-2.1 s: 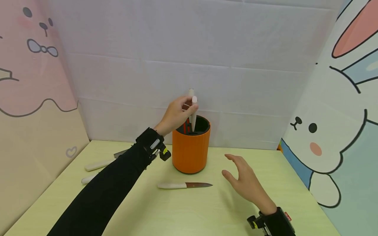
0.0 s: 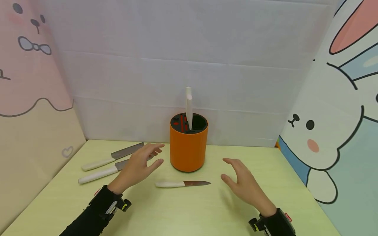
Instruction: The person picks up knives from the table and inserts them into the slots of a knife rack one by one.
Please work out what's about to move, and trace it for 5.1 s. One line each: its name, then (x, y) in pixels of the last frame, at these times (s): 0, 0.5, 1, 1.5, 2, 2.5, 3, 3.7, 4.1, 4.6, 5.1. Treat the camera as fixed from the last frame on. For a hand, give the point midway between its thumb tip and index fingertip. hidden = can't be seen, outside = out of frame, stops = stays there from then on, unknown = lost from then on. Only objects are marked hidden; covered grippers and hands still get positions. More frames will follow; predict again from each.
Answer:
small cream-handled paring knife: (183, 184) (183, 184) (183, 184) (183, 184) (183, 184) (182, 183) (184, 184) (185, 177) (188, 167) (196, 151) (198, 152)
left hand: (163, 154) (162, 164) (164, 169) (164, 173) stops
right hand: (222, 167) (221, 169) (219, 170) (199, 174) (177, 182) (168, 183) (168, 186) (175, 174) (180, 163) (193, 145) (198, 141)

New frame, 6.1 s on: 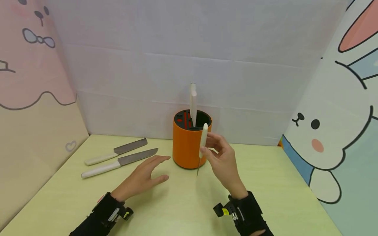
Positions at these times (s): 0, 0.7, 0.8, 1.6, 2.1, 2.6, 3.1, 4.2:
small cream-handled paring knife: hidden (200, 152) (199, 153) (200, 152) (200, 152) (200, 152) (198, 143) (194, 100)
left hand: (168, 167) (186, 142) (190, 138) (203, 130) (204, 131) (204, 131) (200, 120) (197, 73)

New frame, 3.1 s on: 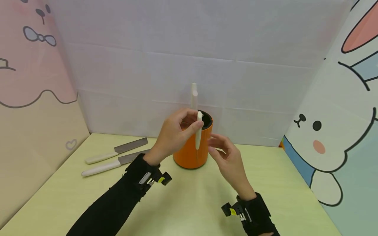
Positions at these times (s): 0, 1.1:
small cream-handled paring knife: (198, 143) (194, 100)
left hand: (201, 120) (197, 73)
right hand: (209, 142) (219, 156)

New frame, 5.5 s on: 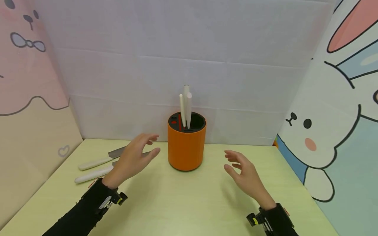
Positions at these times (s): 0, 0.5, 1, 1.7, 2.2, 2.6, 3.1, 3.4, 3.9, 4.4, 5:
large white-handled chef's knife: (113, 167) (113, 167) (113, 167) (113, 167) (113, 167) (113, 167) (115, 166) (115, 166) (116, 168) (116, 173) (128, 177)
left hand: (159, 144) (156, 160) (158, 165) (151, 167) (132, 163) (115, 166) (104, 173) (104, 174) (105, 175) (103, 180) (115, 184)
right hand: (224, 159) (227, 161) (226, 163) (222, 168) stops

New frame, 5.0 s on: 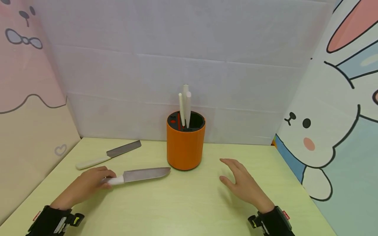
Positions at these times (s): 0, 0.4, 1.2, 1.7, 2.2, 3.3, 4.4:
large white-handled chef's knife: (126, 177) (140, 177) (166, 180) (177, 183) (190, 183) (200, 185) (200, 184)
left hand: (113, 183) (127, 183) (153, 184) (166, 186) (179, 187) (190, 188) (178, 174)

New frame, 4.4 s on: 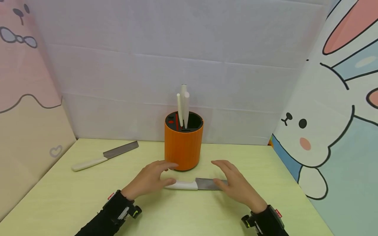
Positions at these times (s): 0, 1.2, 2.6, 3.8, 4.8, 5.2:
large white-handled chef's knife: (198, 184) (198, 185) (206, 175) (205, 163) (200, 165) (200, 165)
left hand: (176, 174) (170, 174) (168, 172) (169, 172) (170, 169) (182, 158)
right hand: (212, 171) (180, 187) (192, 172) (203, 149) stops

